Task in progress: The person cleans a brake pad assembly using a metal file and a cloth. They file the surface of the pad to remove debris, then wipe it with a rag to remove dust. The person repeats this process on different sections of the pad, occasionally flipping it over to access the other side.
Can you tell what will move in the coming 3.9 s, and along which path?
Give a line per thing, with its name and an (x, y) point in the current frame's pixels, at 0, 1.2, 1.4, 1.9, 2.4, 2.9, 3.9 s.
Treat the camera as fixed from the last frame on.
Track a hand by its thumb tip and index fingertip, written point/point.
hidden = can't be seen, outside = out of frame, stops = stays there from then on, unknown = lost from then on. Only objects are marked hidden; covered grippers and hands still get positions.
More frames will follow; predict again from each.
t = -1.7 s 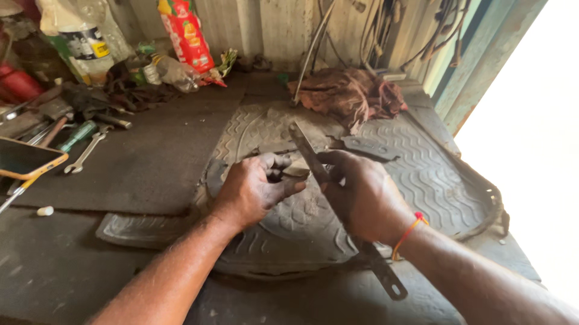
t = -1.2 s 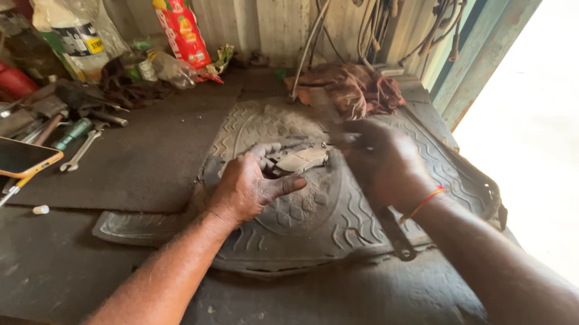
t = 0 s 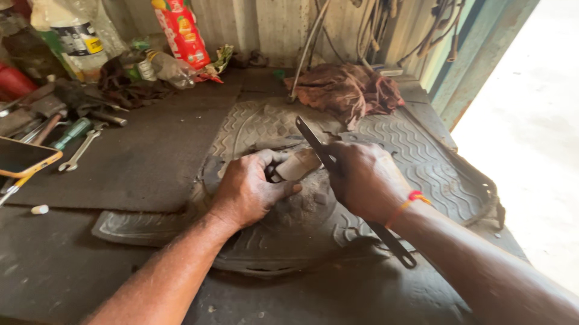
brake pad: (297, 166) (291, 169) (296, 168) (300, 171) (271, 154) (268, 152) (263, 144)
long flat metal file blade: (356, 192) (333, 197) (344, 184) (395, 186) (415, 189) (457, 223) (457, 223)
reddish-brown rag: (346, 91) (346, 91) (346, 91) (346, 91) (346, 91) (335, 90) (394, 199)
left hand: (300, 187)/(289, 159) (298, 190)/(288, 158) (297, 190)/(288, 157) (303, 195)/(285, 166) (260, 167)/(256, 143) (253, 151)/(256, 137) (233, 139)/(244, 129)
right hand: (333, 168)/(321, 153) (319, 177)/(307, 160) (327, 158)/(314, 139) (373, 153)/(369, 139) (402, 179)/(396, 170) (349, 115)/(342, 110) (353, 142)/(341, 133)

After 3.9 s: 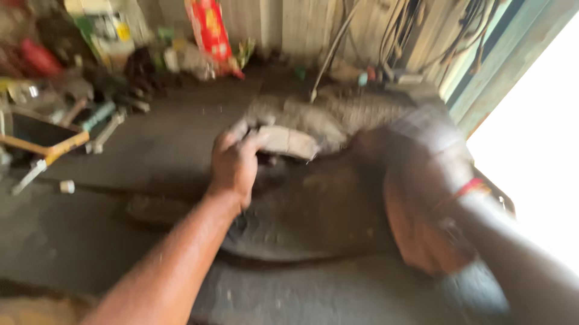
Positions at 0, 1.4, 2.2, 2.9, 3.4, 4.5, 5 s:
brake pad: (288, 143) (286, 159) (315, 163) (289, 177) (290, 194) (319, 194) (306, 171)
reddish-brown rag: (423, 203) (387, 188) (400, 180) (410, 187) (395, 185) (423, 180) (418, 179)
left hand: (261, 136)/(271, 128) (293, 164)/(298, 150) (327, 180)/(326, 174) (289, 137)/(290, 155) (296, 156)/(293, 162) (315, 209)/(316, 184) (308, 180)/(301, 164)
right hand: (379, 147)/(367, 138) (319, 150)/(314, 170) (340, 143)/(328, 141) (358, 133)/(355, 135) (317, 208)/(306, 192) (346, 163)/(348, 139) (378, 130)/(384, 137)

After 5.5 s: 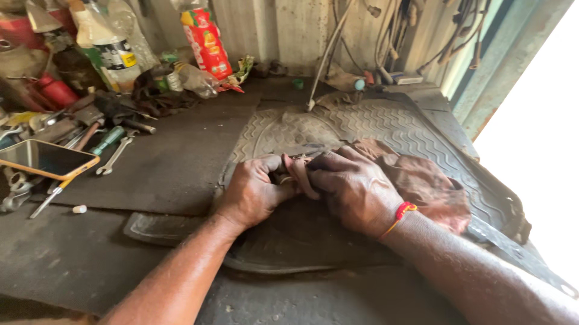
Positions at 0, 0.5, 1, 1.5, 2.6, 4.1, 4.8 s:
brake pad: (286, 178) (303, 182) (292, 175) (297, 173) (284, 165) (281, 170) (295, 175)
reddish-brown rag: (403, 182) (426, 194) (419, 186) (409, 198) (418, 187) (400, 185) (404, 205)
left hand: (300, 185)/(298, 177) (301, 192)/(293, 178) (298, 184)/(289, 180) (295, 184)/(290, 169) (283, 160)/(284, 147) (287, 172)/(290, 163) (287, 165)/(291, 167)
right hand: (324, 194)/(308, 184) (338, 158)/(323, 146) (345, 174)/(330, 162) (360, 153)/(366, 158) (336, 172)/(324, 167) (310, 199)/(312, 176) (381, 206)/(353, 173)

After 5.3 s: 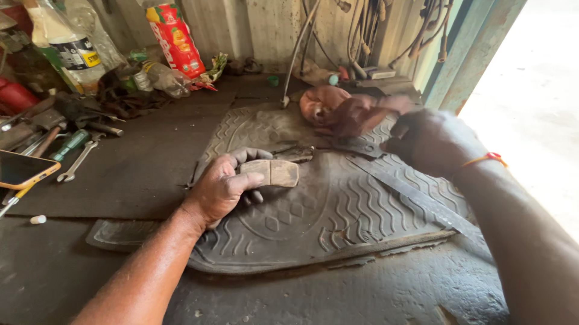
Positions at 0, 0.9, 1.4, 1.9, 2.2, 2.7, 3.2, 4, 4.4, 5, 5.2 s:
brake pad: (270, 173) (288, 179) (294, 189) (293, 188) (292, 190) (290, 191) (289, 191) (275, 184) stops
long flat metal file blade: (425, 200) (409, 177) (403, 191) (413, 196) (405, 201) (410, 207) (394, 206) (393, 188) (386, 191) stops
reddish-brown rag: (355, 112) (340, 118) stops
left hand: (261, 176)/(271, 163) (290, 199)/(274, 171) (296, 217)/(278, 187) (292, 214)/(274, 180) (290, 213)/(276, 180) (287, 212)/(274, 184) (285, 212)/(275, 183) (275, 205)/(279, 167) (273, 203)/(278, 169) (274, 205)/(272, 175) (274, 204)/(270, 174)
right hand: (378, 147)/(392, 133) (351, 148)/(339, 131) (345, 174)/(324, 164) (325, 167)/(306, 152) (325, 174)/(301, 166) (319, 182)/(305, 174) (306, 170)/(311, 157) (312, 174)/(301, 158) (306, 175)/(300, 160) (303, 176)/(299, 162) (304, 179)/(299, 166)

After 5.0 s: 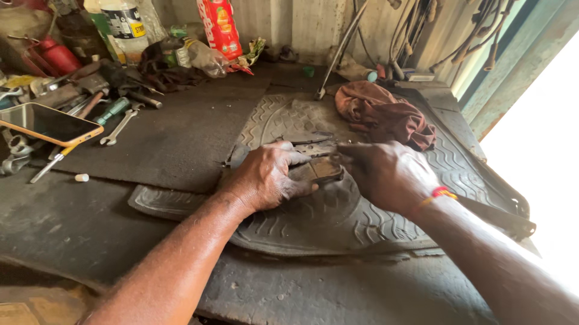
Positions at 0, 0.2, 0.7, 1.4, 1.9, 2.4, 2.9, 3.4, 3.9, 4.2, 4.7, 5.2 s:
long flat metal file blade: (432, 193) (435, 195) (431, 190) (437, 196) (433, 198) (438, 199) (436, 192) (448, 192) (441, 195) (437, 196) (428, 199) (420, 208)
left hand: (312, 191)/(312, 161) (313, 190)/(311, 160) (313, 191)/(317, 157) (312, 188)/(307, 161) (315, 190)/(313, 162) (316, 190)/(316, 163) (316, 192)/(320, 158) (313, 193)/(313, 157) (315, 191)/(320, 157) (317, 189)/(327, 157) (319, 194)/(326, 152) (320, 190)/(319, 161)
right hand: (346, 166)/(342, 153) (347, 169)/(341, 156) (345, 164)/(337, 146) (354, 170)/(347, 153) (352, 174)/(342, 155) (355, 175)/(343, 156) (351, 166)/(343, 151) (368, 159)/(358, 137) (355, 167)/(346, 155) (359, 173)/(344, 155) (352, 170)/(335, 150) (343, 171)/(329, 157)

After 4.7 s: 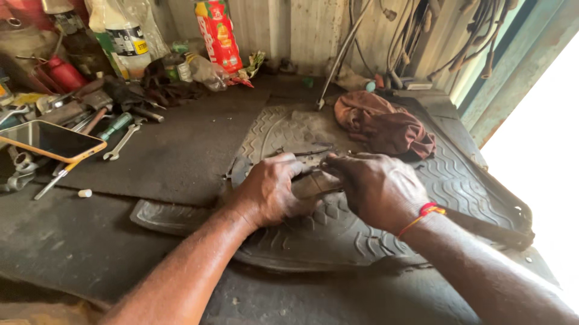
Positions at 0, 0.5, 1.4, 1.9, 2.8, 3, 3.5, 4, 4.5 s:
brake pad: (316, 184) (312, 184) (313, 183) (313, 183) (318, 178) (315, 171) (316, 176) stops
long flat metal file blade: (425, 204) (418, 214) (421, 209) (419, 208) (435, 207) (439, 207) (438, 210) (447, 204) (428, 215)
left hand: (317, 202)/(323, 160) (318, 198)/(316, 169) (315, 199)/(319, 165) (312, 201)/(315, 166) (310, 196)/(315, 157) (305, 186)/(309, 141) (314, 185)/(308, 152) (320, 211)/(320, 155) (320, 214)/(316, 153)
right hand: (349, 177)/(332, 158) (340, 179)/(326, 164) (343, 180)/(331, 164) (342, 178)/(330, 164) (360, 162)/(357, 145) (360, 171)/(356, 156) (349, 177)/(348, 159) (359, 190)/(352, 157) (346, 212)/(334, 195)

